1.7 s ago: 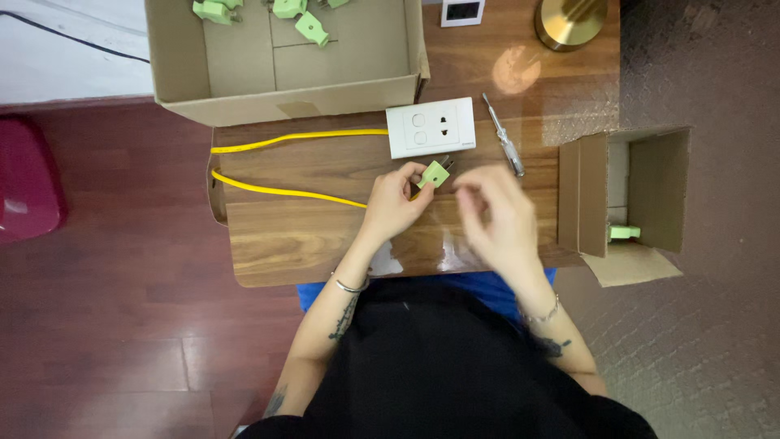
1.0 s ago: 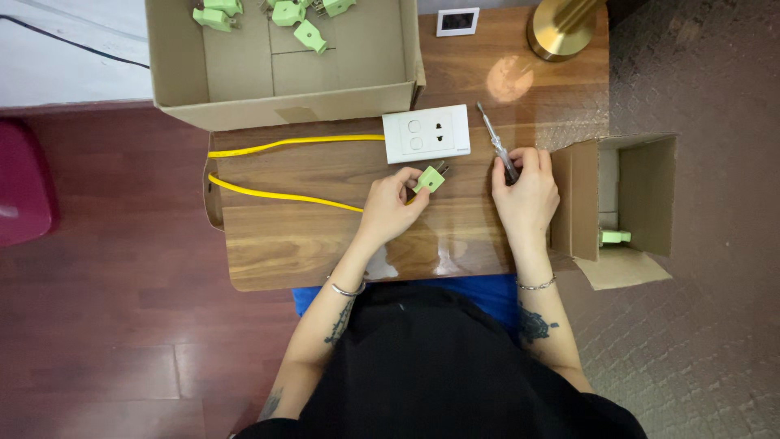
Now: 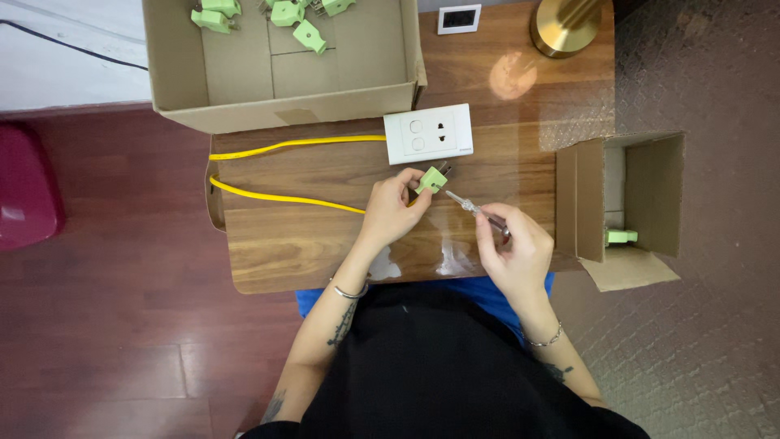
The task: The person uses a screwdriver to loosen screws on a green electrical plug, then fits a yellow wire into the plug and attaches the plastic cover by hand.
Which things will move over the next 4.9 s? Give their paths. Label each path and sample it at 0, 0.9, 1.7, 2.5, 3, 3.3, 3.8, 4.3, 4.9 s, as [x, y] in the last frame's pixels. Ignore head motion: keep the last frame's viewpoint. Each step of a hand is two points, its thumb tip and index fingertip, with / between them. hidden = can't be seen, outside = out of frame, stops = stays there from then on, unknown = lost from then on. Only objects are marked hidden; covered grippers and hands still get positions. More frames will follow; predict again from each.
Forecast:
clear-handled screwdriver: [475, 210] [466, 208] [464, 206] stops
right hand: [480, 216]/[482, 212] [471, 219]/[479, 217] [470, 215]/[479, 204] [469, 212]/[471, 204] [471, 216]/[471, 204] [471, 213]/[471, 209] stops

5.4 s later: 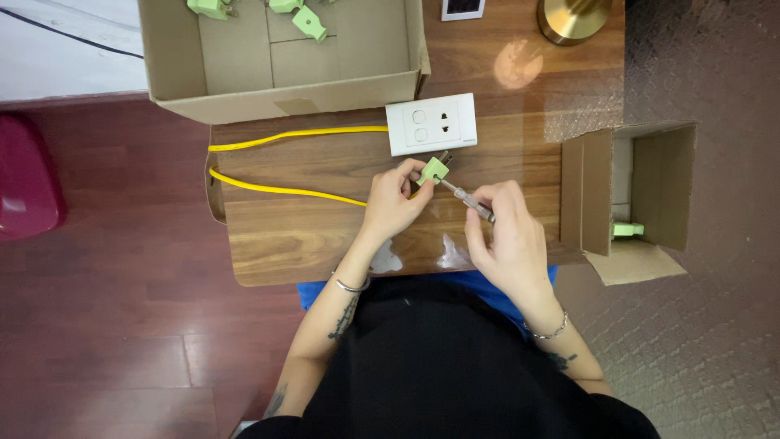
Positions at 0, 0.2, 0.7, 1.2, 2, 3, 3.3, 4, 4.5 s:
clear-handled screwdriver: [466, 198] [467, 195] [465, 197] [469, 194] [473, 198] [482, 196] [504, 193] [524, 132] [524, 120]
right hand: [470, 211]/[475, 200] [474, 206]/[474, 202] [465, 201]/[486, 206] [477, 207]/[484, 200] [472, 206]/[482, 193] [475, 197]/[488, 198] [503, 193]/[507, 190] [508, 154]/[520, 158] [502, 161]/[510, 157]

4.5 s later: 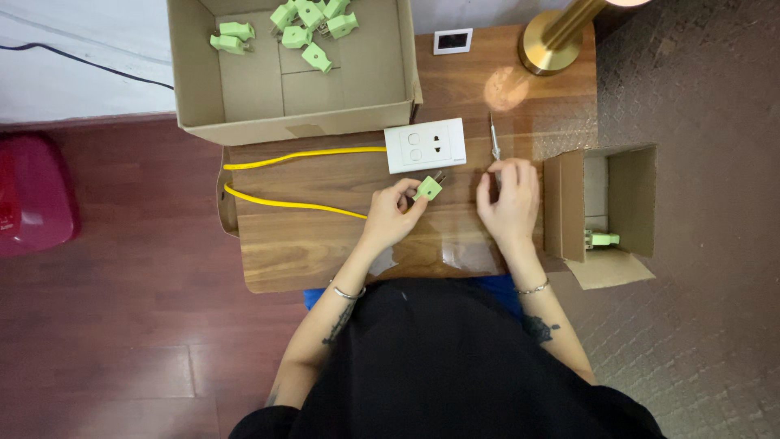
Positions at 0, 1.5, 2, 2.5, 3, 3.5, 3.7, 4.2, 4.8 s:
green electrical plug: [429, 189] [446, 145] stops
yellow wire: [300, 205] [334, 168] stops
left hand: [424, 200]/[423, 189] [423, 166]/[401, 139] [424, 165]/[402, 137] [426, 164]/[405, 135] [425, 166]/[416, 143] [423, 162]/[413, 144] [417, 157]/[414, 143] [416, 155]/[400, 144] [416, 154]/[397, 148]
right hand: [487, 178]/[494, 175] [439, 152]/[445, 137] [435, 156]/[444, 133] [430, 152]/[439, 132] stops

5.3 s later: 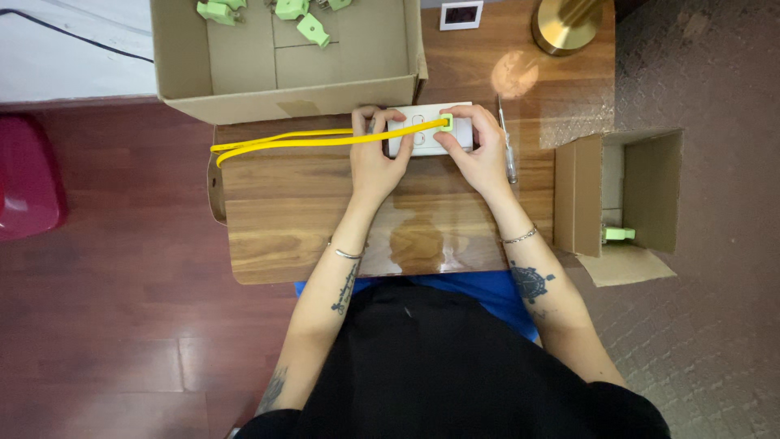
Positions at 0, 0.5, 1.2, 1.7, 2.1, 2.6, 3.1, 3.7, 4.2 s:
left hand: [411, 133]/[400, 120] [429, 149]/[413, 111] stops
right hand: [434, 133]/[445, 114] [443, 136]/[458, 113] outside/[552, 418] [592, 436]/[541, 400] outside/[510, 399] [520, 425]/[497, 381] [558, 373]/[535, 327] [450, 130]/[451, 108] [435, 138]/[442, 109]

